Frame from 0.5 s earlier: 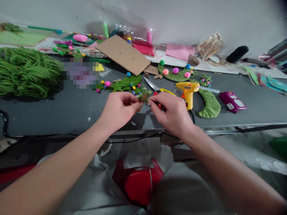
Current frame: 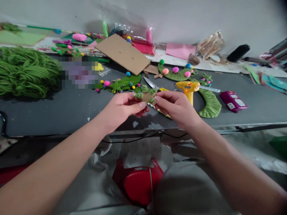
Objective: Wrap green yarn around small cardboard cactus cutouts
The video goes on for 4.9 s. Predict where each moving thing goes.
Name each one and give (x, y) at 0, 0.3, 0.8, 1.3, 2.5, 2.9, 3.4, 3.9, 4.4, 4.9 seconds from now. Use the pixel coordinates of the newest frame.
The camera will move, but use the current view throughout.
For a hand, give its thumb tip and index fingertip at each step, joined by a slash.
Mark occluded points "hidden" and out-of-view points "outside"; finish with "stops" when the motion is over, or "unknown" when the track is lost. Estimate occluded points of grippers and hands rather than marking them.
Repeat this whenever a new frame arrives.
left hand: (149, 105)/(149, 104) (150, 104)/(150, 103) (148, 95)/(146, 100) (146, 99)/(142, 105) (143, 103)/(138, 108) (145, 104)/(139, 111) (144, 99)/(141, 104) (146, 104)/(139, 112) (145, 99)/(138, 107) (143, 101)/(139, 107)
right hand: (152, 98)/(152, 103) (155, 97)/(155, 101) (150, 95)/(147, 99) (144, 111)/(142, 117) (148, 106)/(145, 109) (154, 99)/(154, 102) (141, 109)/(141, 118) (154, 100)/(153, 104) (143, 103)/(146, 113) (145, 109)/(145, 114)

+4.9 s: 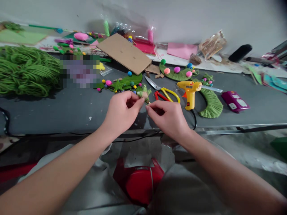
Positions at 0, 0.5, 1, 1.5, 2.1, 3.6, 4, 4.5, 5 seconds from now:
small cardboard star-shaped cutout wrapped in green yarn: (144, 94) (147, 97) (148, 99) (147, 97) (144, 95) (147, 102) (144, 102) stops
left hand: (145, 100)/(141, 106) (147, 103)/(140, 110) (148, 104)/(143, 108) (150, 102)/(142, 108) (146, 99)/(137, 107) (149, 104)/(140, 112) (146, 104)/(136, 113) (147, 104)/(138, 113) (144, 105)/(138, 112)
right hand: (147, 108)/(147, 113) (154, 104)/(152, 108) (154, 105)/(155, 109) (155, 103)/(160, 109) (155, 100)/(153, 100) (153, 100)/(155, 108) (151, 101)/(152, 112) (148, 104)/(151, 111) (148, 102)/(153, 110)

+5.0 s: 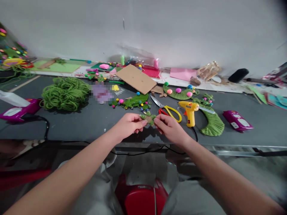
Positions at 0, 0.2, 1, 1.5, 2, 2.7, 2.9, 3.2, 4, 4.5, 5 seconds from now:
small cardboard star-shaped cutout wrapped in green yarn: (149, 119) (148, 120) (142, 122) stops
bundle of green yarn: (66, 94) (66, 94) (66, 94) (66, 94) (64, 92) (66, 95) (65, 94) (64, 94) (64, 92) (46, 95) (25, 104)
left hand: (149, 122)/(144, 127) (148, 123)/(141, 130) (68, 98)/(50, 81) (66, 102)/(62, 96) (65, 105)/(62, 101) (55, 103)/(47, 99) (55, 104)/(48, 98) (58, 109)/(57, 104) (69, 98)/(75, 99) (68, 100)/(72, 96) (72, 103)/(71, 97)
right hand: (153, 119)/(156, 126) (153, 120)/(155, 127) (151, 132)/(151, 136) (112, 138)/(113, 142) (66, 101)/(71, 106) (76, 101)/(78, 104) (70, 101)/(73, 103) (69, 103)/(71, 101) (52, 111)/(58, 111) (54, 177)/(76, 174) (79, 89)/(84, 105)

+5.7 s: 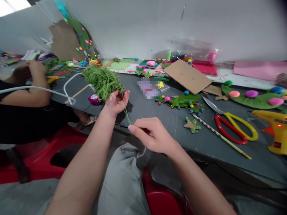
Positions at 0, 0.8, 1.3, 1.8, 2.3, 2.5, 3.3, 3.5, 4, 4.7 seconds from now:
bundle of green yarn: (103, 82) (107, 88) (113, 85) (114, 85) (109, 86) (112, 84) (115, 84) (114, 86) (115, 85) (116, 86)
left hand: (122, 91)/(126, 88) (115, 88)/(123, 88) (124, 92)/(126, 87) unknown
right hand: (132, 126)/(145, 135) (161, 152)/(174, 160) (159, 97)/(158, 108) (129, 102)/(130, 109) (151, 134)/(148, 147) (216, 180)/(209, 201) (126, 103)/(132, 108) (128, 95)/(134, 104) (134, 115)/(141, 130) (150, 118)/(151, 132)

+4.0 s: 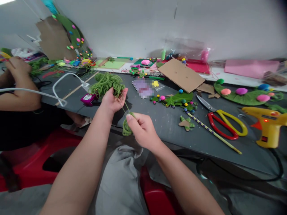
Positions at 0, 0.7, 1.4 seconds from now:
left hand: (114, 86)/(122, 85) (113, 88)/(123, 86) (123, 89)/(127, 87)
right hand: (127, 116)/(135, 130) (144, 118)/(146, 132) (135, 99)/(136, 104)

